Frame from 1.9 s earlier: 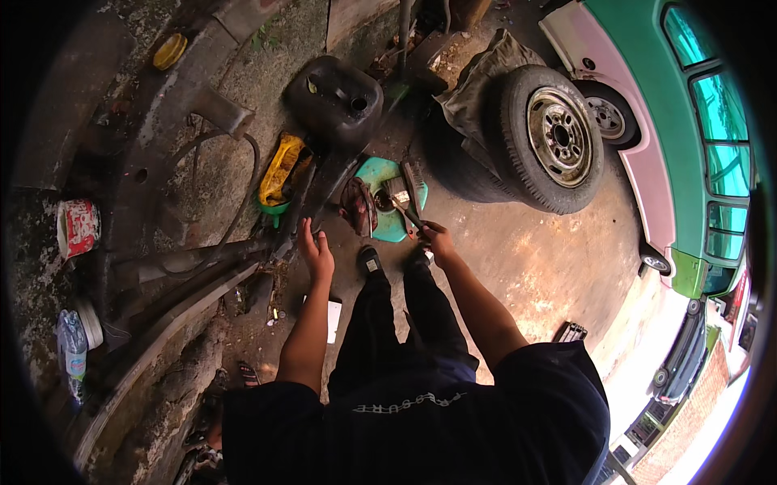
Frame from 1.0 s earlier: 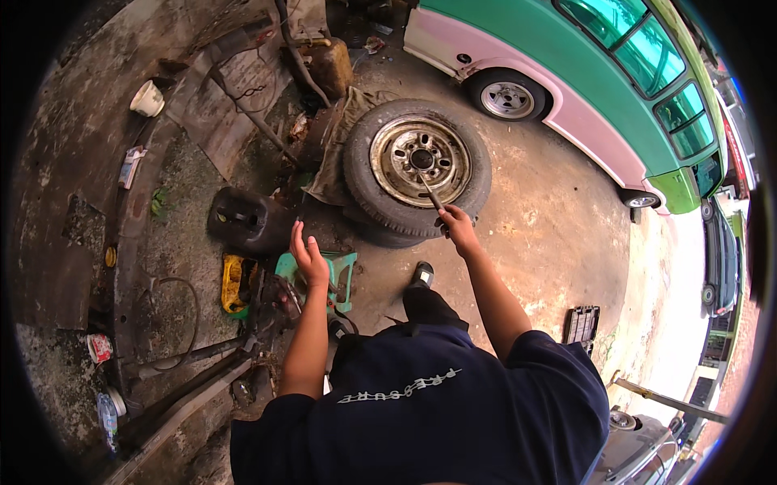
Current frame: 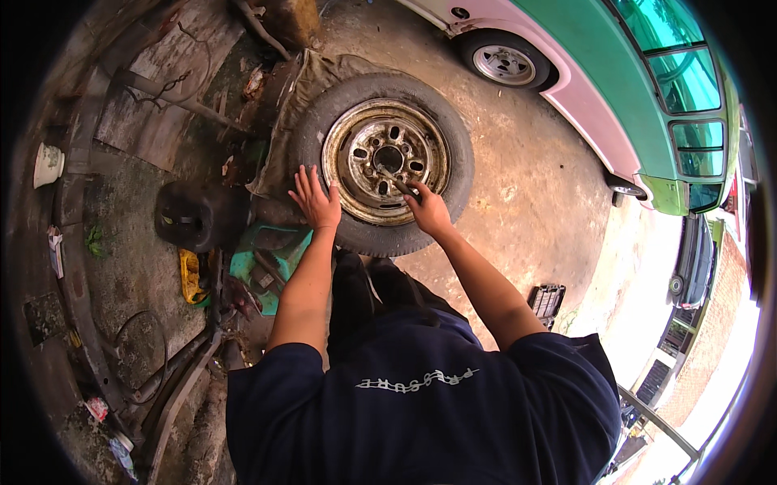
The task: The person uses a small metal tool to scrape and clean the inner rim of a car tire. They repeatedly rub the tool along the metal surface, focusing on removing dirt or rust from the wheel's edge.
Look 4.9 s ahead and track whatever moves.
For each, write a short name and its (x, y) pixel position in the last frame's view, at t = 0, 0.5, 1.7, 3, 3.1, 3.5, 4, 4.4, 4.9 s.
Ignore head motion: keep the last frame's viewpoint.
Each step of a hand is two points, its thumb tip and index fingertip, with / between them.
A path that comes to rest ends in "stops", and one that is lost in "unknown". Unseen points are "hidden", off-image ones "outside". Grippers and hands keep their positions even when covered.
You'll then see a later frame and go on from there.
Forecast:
small metal wire brush: (402, 186) (407, 162) (396, 149) (424, 150) (422, 149) (425, 149) (431, 165) stops
right hand: (406, 196)/(413, 183) (411, 174)/(419, 165) (405, 160)/(404, 149) (435, 164)/(431, 149) (439, 170)/(432, 152) (436, 175)/(431, 158) (442, 184)/(436, 169) stops

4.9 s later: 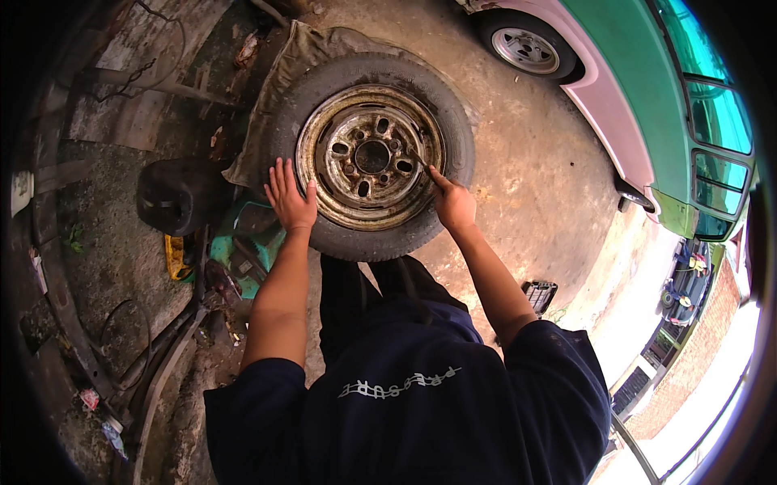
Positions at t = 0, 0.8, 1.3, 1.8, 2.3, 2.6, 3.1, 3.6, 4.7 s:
small metal wire brush: (424, 164) (425, 160) (416, 141) (418, 144) (425, 156) (421, 160) (428, 148) (424, 162) (416, 156)
right hand: (435, 183)/(429, 167) (431, 171)/(426, 154) (425, 168)/(423, 151) (425, 167)/(423, 148) (425, 170)/(426, 152) (422, 167)/(426, 151) (432, 163)/(432, 144) (430, 174)/(434, 160) (413, 162)/(419, 157)

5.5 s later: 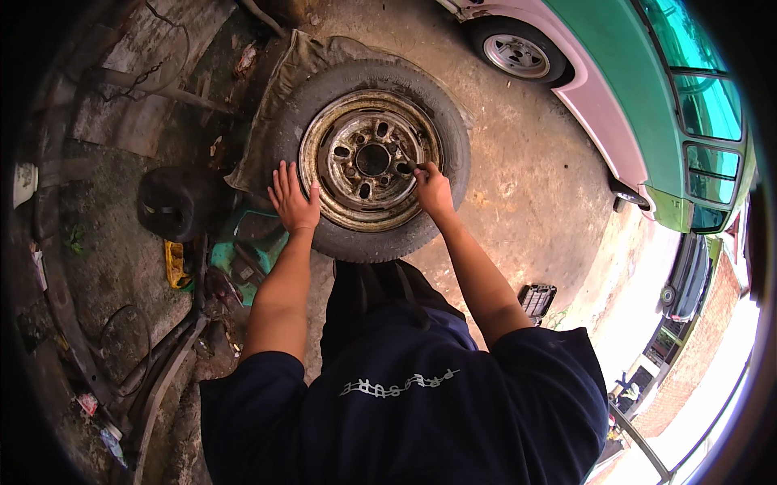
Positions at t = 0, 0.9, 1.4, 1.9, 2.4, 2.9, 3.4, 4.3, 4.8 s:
small metal wire brush: (418, 166) (414, 155) (419, 165) (416, 178) (413, 177) (411, 179) (403, 173) (404, 165) (407, 163)
right hand: (417, 168)/(422, 168) (420, 164)/(421, 154) (421, 171)/(427, 164) (413, 185)/(416, 184) (411, 180)/(414, 182) (412, 189)/(415, 180) (402, 185)/(411, 176) (417, 186)/(411, 169) (418, 179)/(412, 163)

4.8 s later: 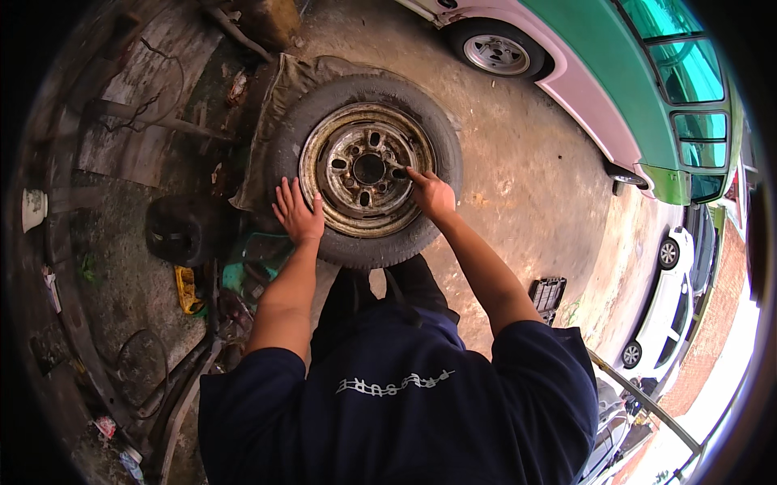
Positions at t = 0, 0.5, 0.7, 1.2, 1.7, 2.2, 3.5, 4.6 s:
small metal wire brush: (402, 169) (387, 161) (394, 164) (407, 168) (390, 160) (399, 167) (410, 173) (412, 172)
right hand: (415, 183)/(407, 169) (390, 170)/(392, 162) (393, 166)/(396, 164) (403, 170)/(411, 167) (390, 165)/(400, 161) (401, 168)/(406, 175) (412, 175)/(415, 172) (415, 177)/(418, 173)

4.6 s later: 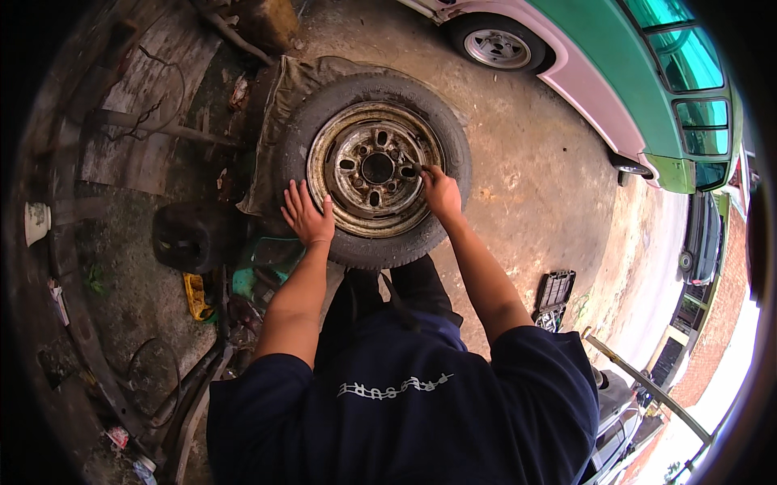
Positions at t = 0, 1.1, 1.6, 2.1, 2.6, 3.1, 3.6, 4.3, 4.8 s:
right hand: (424, 175)/(427, 171) (423, 172)/(424, 164) (434, 177)/(435, 171) (427, 185)/(427, 177) (436, 183)/(430, 176) (422, 178)/(420, 168) (421, 164)/(418, 155) (415, 169)/(421, 162) (415, 171)/(420, 166)

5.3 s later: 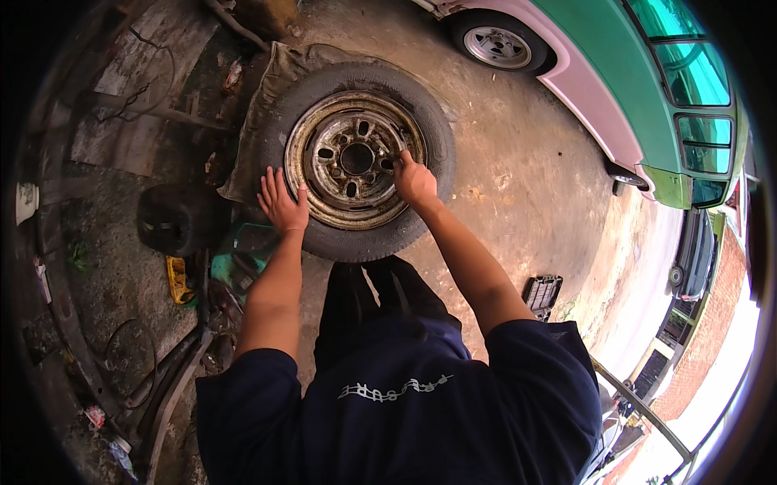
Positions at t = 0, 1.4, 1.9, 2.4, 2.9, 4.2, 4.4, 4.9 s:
small metal wire brush: (399, 148) (397, 154) (400, 159) (397, 162) (394, 155) (388, 130) (379, 117) (386, 124)
right hand: (397, 164)/(402, 157) (397, 161)/(401, 154) (404, 167)/(403, 155) (414, 170)/(402, 163) (413, 167)/(400, 158) (411, 122)/(393, 121) (402, 120)/(380, 118) (401, 130)/(385, 125)

